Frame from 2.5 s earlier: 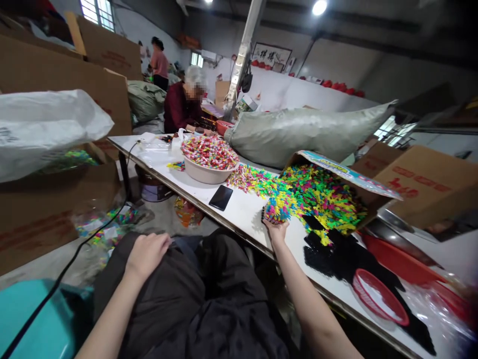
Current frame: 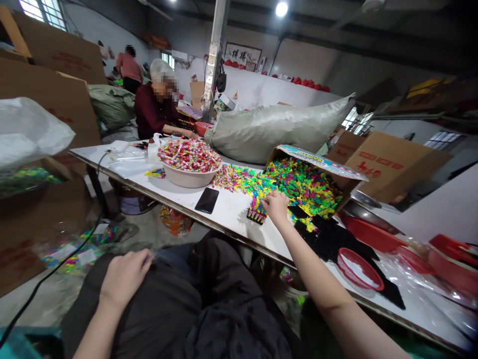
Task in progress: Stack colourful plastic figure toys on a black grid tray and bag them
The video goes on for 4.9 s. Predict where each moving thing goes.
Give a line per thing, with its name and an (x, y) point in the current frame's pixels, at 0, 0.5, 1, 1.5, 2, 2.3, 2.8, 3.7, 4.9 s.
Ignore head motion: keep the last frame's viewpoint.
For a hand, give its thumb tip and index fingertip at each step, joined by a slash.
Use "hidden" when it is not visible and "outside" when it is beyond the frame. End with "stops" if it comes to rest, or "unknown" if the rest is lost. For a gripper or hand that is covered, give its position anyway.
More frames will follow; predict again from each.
black grid tray filled with colourful figure toys: (258, 205) (258, 205) (258, 205) (261, 206) (268, 212) (269, 208) stops
clear plastic bag: (170, 259) (171, 260) (173, 258) (170, 260) (171, 259) (171, 258) (171, 259) (170, 261) (228, 226)
left hand: (152, 259)/(149, 262) (151, 259)/(153, 263) (150, 259)/(151, 263) (151, 258)/(149, 261) (151, 259)/(149, 261) (151, 258)/(149, 261) (151, 258)/(149, 261) (151, 259)/(149, 262) (258, 220)/(255, 214)
right hand: (264, 200)/(265, 203) (285, 204)/(283, 201) (277, 223)/(272, 219) (259, 227)/(257, 222) (271, 227)/(268, 226) (272, 219)/(270, 220) (271, 217)/(269, 219) (277, 223)/(275, 221) (280, 201)/(273, 200)

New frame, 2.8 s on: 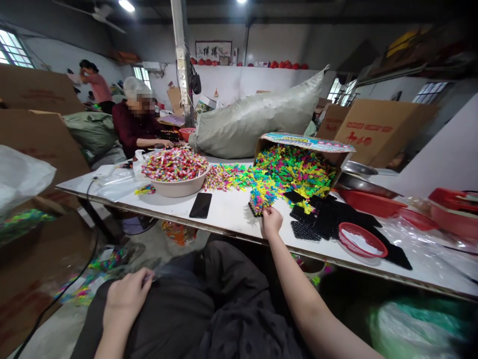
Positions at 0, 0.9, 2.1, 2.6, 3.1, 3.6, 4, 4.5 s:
black grid tray filled with colourful figure toys: (260, 199) (260, 200) (262, 200) (258, 203) (260, 206) (256, 213) stops
clear plastic bag: (172, 271) (170, 275) (225, 227) (224, 228) (223, 229) (216, 230) (217, 211) (220, 275)
left hand: (150, 276)/(150, 279) (150, 277)/(150, 279) (254, 214)/(250, 209) unknown
right hand: (265, 208)/(264, 211) (272, 213)/(270, 211) (272, 191)/(266, 191) (273, 189)/(262, 192) (263, 190)/(258, 193) (264, 195)/(263, 191) (288, 192)/(290, 185) (226, 246)/(213, 255)

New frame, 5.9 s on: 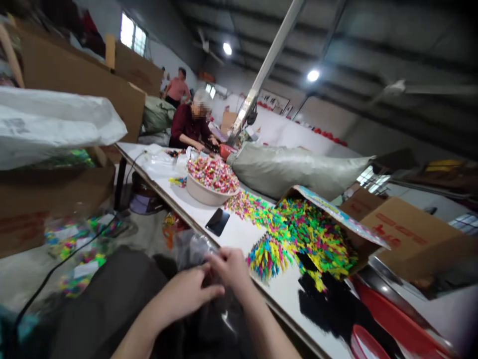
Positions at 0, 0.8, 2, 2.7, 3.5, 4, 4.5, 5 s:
clear plastic bag: (205, 274) (194, 249) (247, 103) (286, 208) (275, 222) (274, 224) (272, 226) (269, 223)
left hand: (218, 284)/(217, 282) (182, 241)/(185, 244) unknown
right hand: (206, 256)/(224, 269) (208, 263)/(212, 231) (310, 201)/(309, 184) (309, 230)/(299, 222) (286, 245)/(281, 241) (282, 248)/(282, 243) (281, 248)/(280, 244) (281, 242)/(280, 231)

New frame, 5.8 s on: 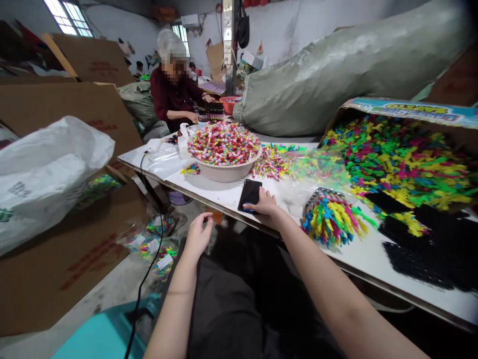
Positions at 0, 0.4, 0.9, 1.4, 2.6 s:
left hand: (210, 220)/(212, 215) (209, 225)/(211, 221) (203, 230)/(205, 226) (207, 227)/(208, 221) (303, 209)/(299, 192)
right hand: (243, 206)/(260, 187) (245, 205)/(259, 187) (255, 204)/(248, 204) (265, 199)/(262, 196) (365, 203)/(357, 199)

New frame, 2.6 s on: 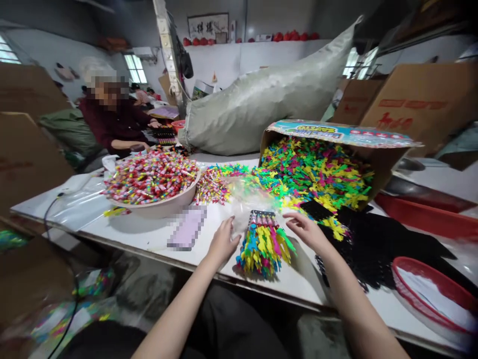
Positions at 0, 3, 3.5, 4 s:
clear plastic bag: (250, 197) (260, 185) (270, 193) (280, 201)
left hand: (240, 236)/(236, 217) (248, 229)/(249, 229) unknown

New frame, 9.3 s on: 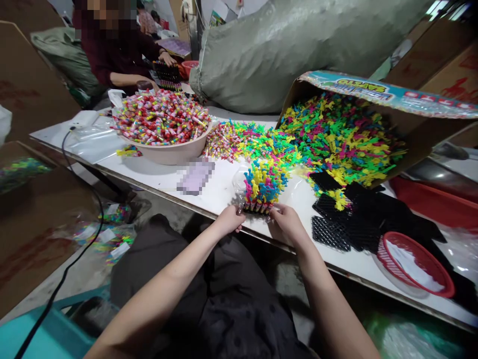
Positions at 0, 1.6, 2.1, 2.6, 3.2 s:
black grid tray filled with colourful figure toys: (263, 189) (260, 185) (260, 174) (259, 172) (261, 160)
clear plastic bag: (269, 197) (262, 197) (261, 186) (261, 185) (260, 173)
left hand: (244, 220)/(245, 217) (246, 175)/(246, 174) (249, 163)/(250, 160) unknown
right hand: (270, 209)/(266, 206) (286, 176)/(285, 180) (282, 164)/(284, 169) (278, 162)/(280, 165) (278, 139)/(281, 147)

